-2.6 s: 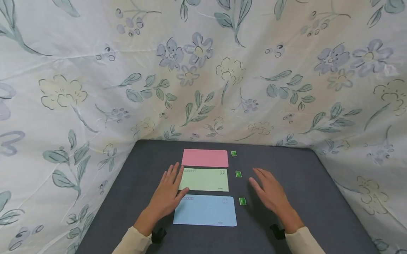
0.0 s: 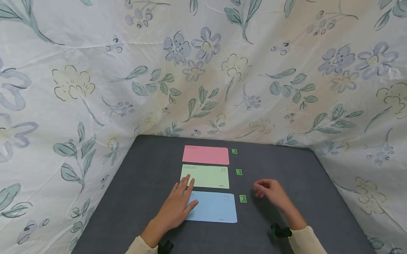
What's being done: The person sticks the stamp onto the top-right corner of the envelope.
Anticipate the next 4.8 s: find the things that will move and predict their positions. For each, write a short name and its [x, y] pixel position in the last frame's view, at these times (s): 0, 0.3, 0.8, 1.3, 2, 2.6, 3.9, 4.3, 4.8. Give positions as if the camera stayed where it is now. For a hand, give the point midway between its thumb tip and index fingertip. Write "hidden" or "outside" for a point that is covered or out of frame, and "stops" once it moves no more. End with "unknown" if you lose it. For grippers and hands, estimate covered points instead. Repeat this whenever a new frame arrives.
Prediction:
left hand: [197, 191] [197, 193] [200, 194] [203, 199] unknown
right hand: [256, 186] [257, 189] [257, 190] [256, 190] [256, 191] [254, 191] [250, 192] stops

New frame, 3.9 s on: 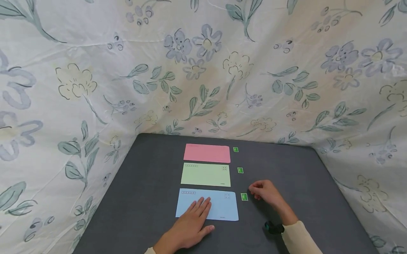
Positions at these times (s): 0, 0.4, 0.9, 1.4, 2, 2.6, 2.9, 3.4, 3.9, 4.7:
right hand: [251, 190] [251, 192] [250, 193] [250, 194] [249, 195] [249, 195] [248, 195] [247, 197] [247, 197] [243, 197]

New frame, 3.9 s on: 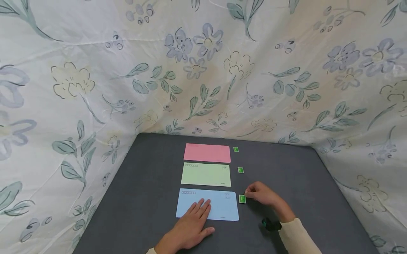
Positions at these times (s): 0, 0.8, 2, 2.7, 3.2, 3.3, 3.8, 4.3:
green postage stamp: [242, 199] [239, 198] [234, 197] [232, 198] [232, 197] [232, 197] [231, 196] [229, 194]
right hand: [247, 197] [243, 197] [239, 195] [237, 195] [236, 195] [236, 195] [235, 195] [234, 193]

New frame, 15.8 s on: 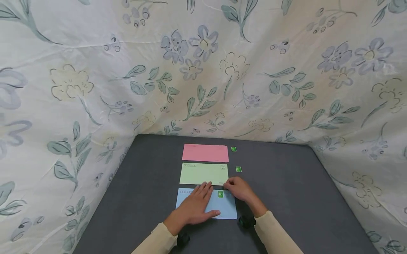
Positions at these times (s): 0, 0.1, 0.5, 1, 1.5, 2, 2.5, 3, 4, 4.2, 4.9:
left hand: [218, 200] [217, 199] [217, 194] [217, 189] [217, 187] [217, 186] unknown

